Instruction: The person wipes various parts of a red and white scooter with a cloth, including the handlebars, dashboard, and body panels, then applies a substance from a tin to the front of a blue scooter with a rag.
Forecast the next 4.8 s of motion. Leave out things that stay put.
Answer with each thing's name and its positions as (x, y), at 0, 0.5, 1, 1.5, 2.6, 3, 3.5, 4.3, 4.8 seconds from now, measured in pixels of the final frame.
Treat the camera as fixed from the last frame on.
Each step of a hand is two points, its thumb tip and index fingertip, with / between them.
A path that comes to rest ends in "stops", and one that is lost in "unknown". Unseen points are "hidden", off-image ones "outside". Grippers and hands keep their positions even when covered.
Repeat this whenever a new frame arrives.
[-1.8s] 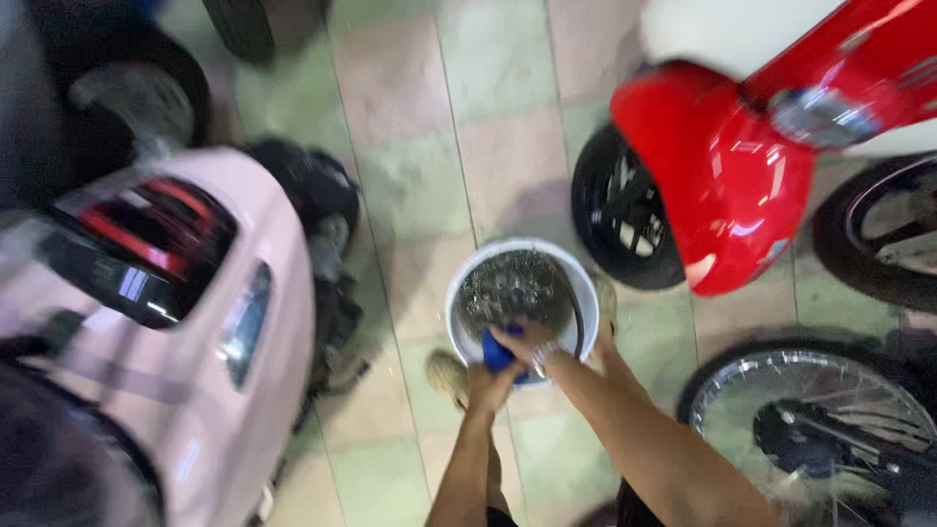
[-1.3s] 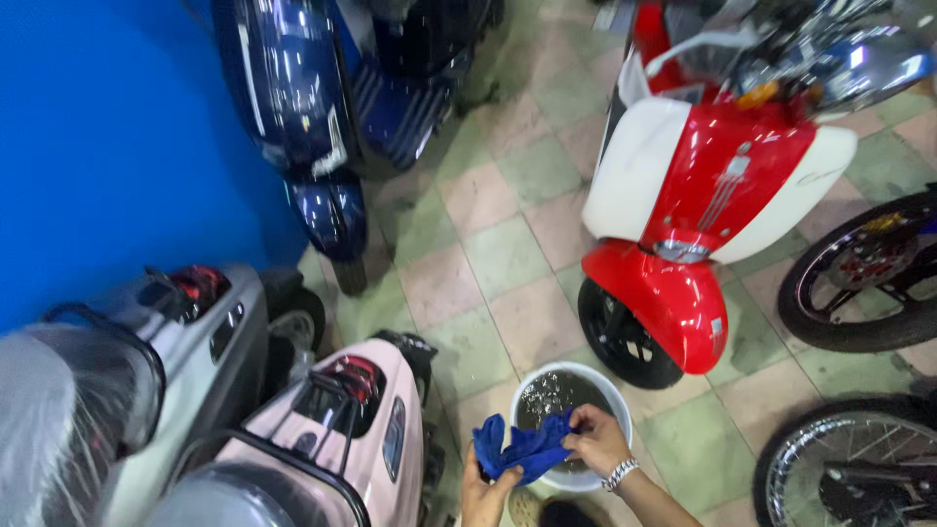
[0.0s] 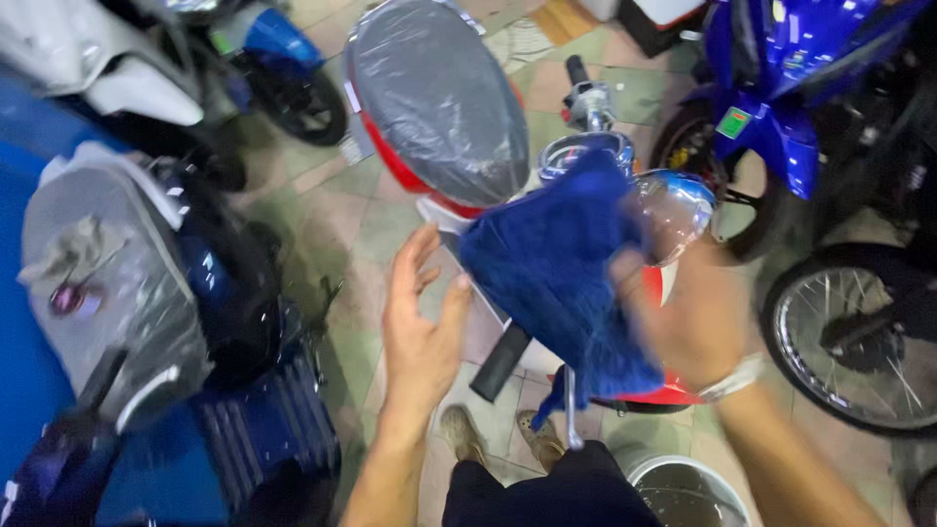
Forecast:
blue cloth: (568, 271) (651, 321) (684, 321) (644, 330) (713, 353) (702, 333) (725, 335) (769, 262) (689, 257)
left hand: (465, 286)/(439, 241) (599, 335)/(592, 303) (640, 359)/(632, 314) (653, 395)/(635, 330) (674, 394)/(658, 340) (681, 391)/(667, 336) (679, 392)/(662, 340) (702, 173)/(683, 164) (774, 243)/(774, 217)
right hand: (628, 270)/(642, 218) (639, 339)/(657, 292) (676, 369)/(701, 333) (654, 365)/(647, 350) (696, 361)/(727, 350) (686, 334)/(698, 304) (697, 337)/(755, 294) (864, 303)/outside (749, 266)/(765, 241)

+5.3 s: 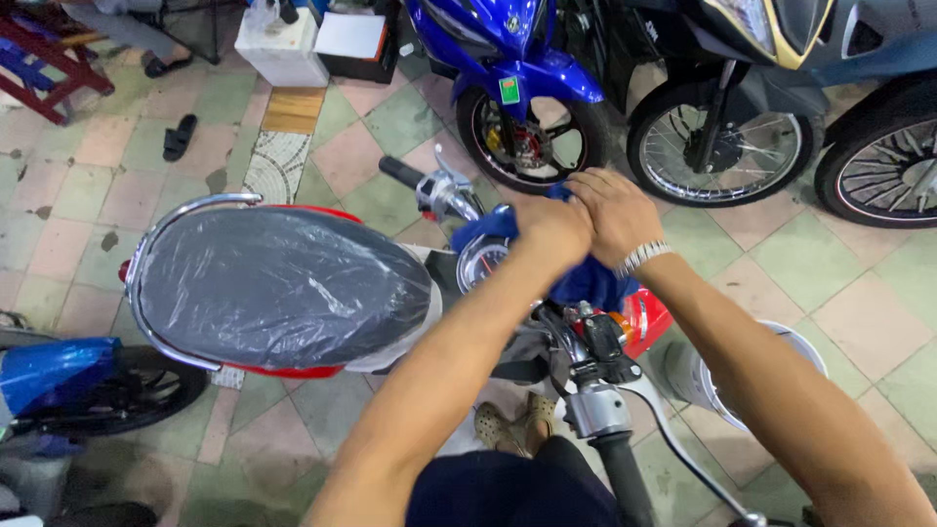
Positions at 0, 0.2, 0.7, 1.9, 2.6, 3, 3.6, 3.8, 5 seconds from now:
blue cloth: (564, 263) (565, 224) (543, 251) (406, 313) (497, 286) (482, 272) (542, 362) (546, 353) (393, 499)
chrome scooter handlebar with speedometer: (505, 278) (505, 278) (505, 278) (466, 246) (470, 233) (463, 217) (455, 215) (456, 209) (465, 284)
left hand: (573, 221)/(565, 210) (576, 297)/(570, 257) (538, 315)/(526, 305) (384, 272)/(413, 249) (503, 273)/(476, 241) (474, 280)/(466, 262) (553, 400)/(567, 377) (573, 368)/(582, 345) (375, 471)/(386, 460)
right hand: (570, 203)/(567, 182) (593, 287)/(585, 242) (586, 269)/(579, 258) (478, 282)/(486, 242) (509, 316)/(517, 295) (505, 306)/(504, 282) (496, 303)/(497, 280) (501, 300)/(504, 276) (420, 494)/(390, 441)

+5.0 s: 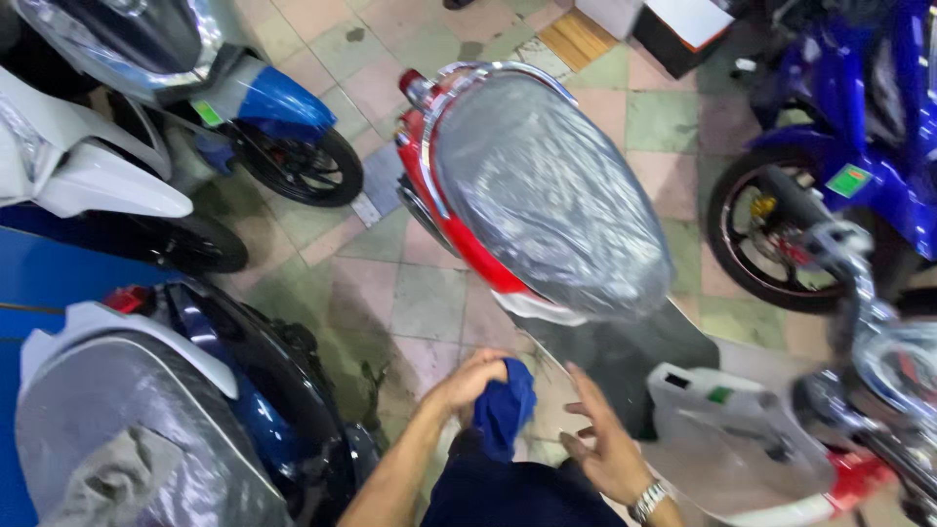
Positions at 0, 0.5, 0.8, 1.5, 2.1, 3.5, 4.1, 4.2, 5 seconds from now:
blue cloth: (504, 407) (468, 322) (483, 259) (475, 152) (509, 123) (588, 120) (612, 129) (598, 128) (556, 121)
left hand: (507, 371)/(523, 372) (463, 323)/(452, 298) (436, 231)/(432, 208) (485, 148)/(496, 129) (505, 136)/(524, 131) (567, 131)/(591, 120) (613, 146)/(633, 145) (574, 142)/(594, 146) (558, 128)/(574, 125)
right hand: (561, 438)/(569, 371) (483, 338)/(488, 320) (494, 267)/(497, 247) (551, 128)/(575, 103) (564, 145)/(595, 135) (583, 140)/(628, 155) (582, 148)/(614, 165) (584, 146)/(621, 159) (592, 141)/(629, 152)

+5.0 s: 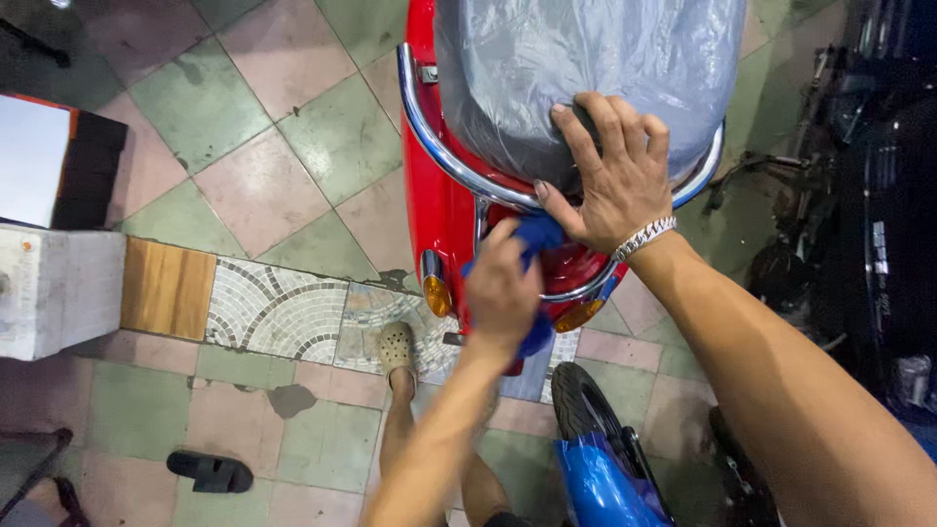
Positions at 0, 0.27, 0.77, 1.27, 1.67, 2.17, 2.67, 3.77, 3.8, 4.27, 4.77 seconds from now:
blue cloth: (527, 271) (535, 301) (552, 261) (477, 298) (474, 317) (505, 307) (546, 291) (418, 273) (416, 290) (383, 220) (401, 86)
left hand: (527, 258)/(521, 238) (599, 281)/(615, 254) (588, 271)/(589, 234) (494, 304)/(465, 291) (486, 320)/(465, 313) (546, 330)/(546, 307) (616, 274)/(638, 241) (412, 265)/(405, 250) (405, 264)/(401, 256) (398, 188)/(417, 196) (392, 136)/(402, 124)
right hand: (540, 189)/(561, 109) (554, 183)/(567, 105) (539, 173)/(533, 108) (522, 172)/(519, 104) (525, 172)/(519, 107) (539, 158)/(528, 89) (548, 165)/(546, 95) (558, 262)/(583, 209) (547, 268)/(573, 217) (334, 321)/(355, 298) (352, 230)/(361, 222)

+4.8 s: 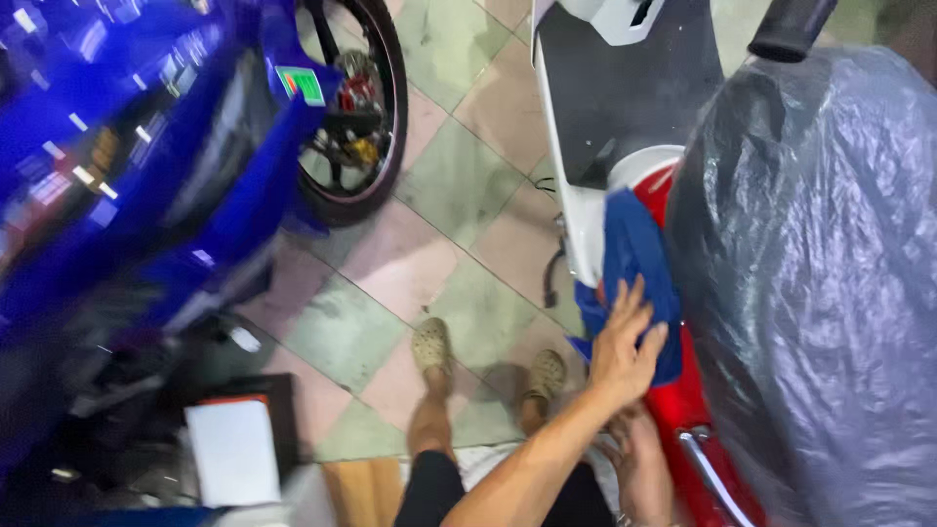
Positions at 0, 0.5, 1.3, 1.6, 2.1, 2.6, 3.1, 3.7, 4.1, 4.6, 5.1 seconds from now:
blue cloth: (632, 281) (566, 380) (565, 289) (540, 322) (531, 304) (542, 299) (553, 284) (549, 293) (542, 268) (586, 160) (646, 133)
dark rubber floor mat: (627, 95) (627, 95) (627, 95) (637, 100) outside (668, 64) (482, 106) (466, 29) (477, 76) stops
chrome scooter handlebar with speedometer: (794, 26) outside outside outside outside outside outside outside outside hidden hidden
left hand: (666, 335)/(655, 313) (782, 136)/(774, 147) (576, 42)/(569, 55) (586, 158)/(589, 185) outside (687, 4)/outside (503, 68)/(493, 60) (471, 13)/outside (444, 128)/(436, 120) (568, 102)/(557, 105) (650, 173)/(669, 151)
right hand: (644, 428)/(628, 407) (587, 394)/(573, 383) (579, 292)/(570, 285) (553, 320)/(548, 319) (540, 314)/(538, 318) (547, 302)/(543, 301) (551, 295)/(554, 285) (546, 309)/(551, 294) (533, 288)/(543, 271) (607, 189)/(621, 196) (584, 175)/(618, 177)

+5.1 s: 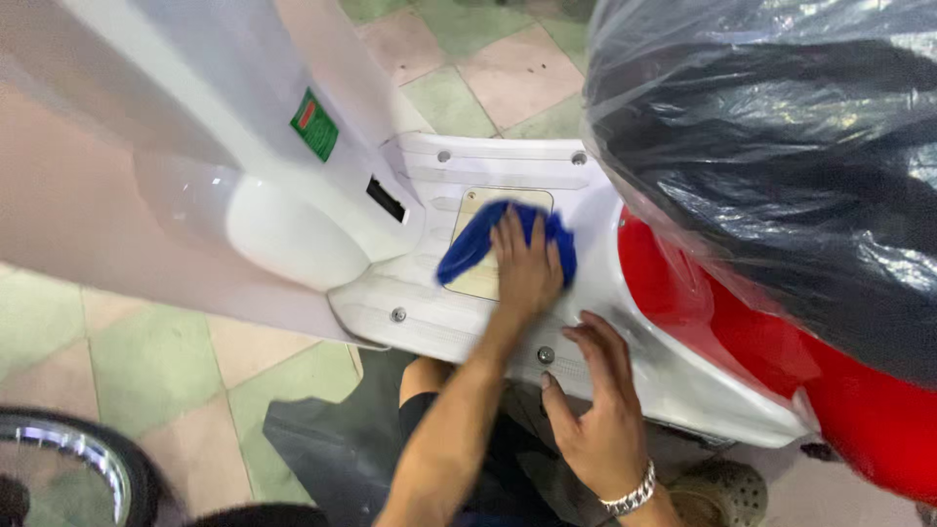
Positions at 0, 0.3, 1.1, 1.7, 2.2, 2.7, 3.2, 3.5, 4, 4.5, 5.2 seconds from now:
blue cloth: (501, 242) (564, 163) (750, 416) (648, 392) (373, 295) (386, 275) (356, 348) (485, 329) (463, 266) (449, 171) (482, 172)
left hand: (554, 251)/(533, 221) (582, 191)/(598, 160) (723, 460)/(750, 458) (648, 413)/(669, 375) (402, 307)/(391, 274) (377, 302)/(366, 270) (387, 328)/(360, 320) (432, 298)/(444, 298) (385, 293)/(380, 282) (398, 311)/(399, 302) (398, 310)/(396, 304)
right hand: (540, 379)/(564, 329) (518, 404)/(528, 358) outside/(829, 520) (695, 468)/(719, 439) (478, 432)/(482, 395) (467, 418)/(471, 383) (475, 433)/(478, 394) (494, 352)/(508, 304) (439, 271)/(431, 235) (398, 156)/(381, 146) (436, 165)/(448, 159)

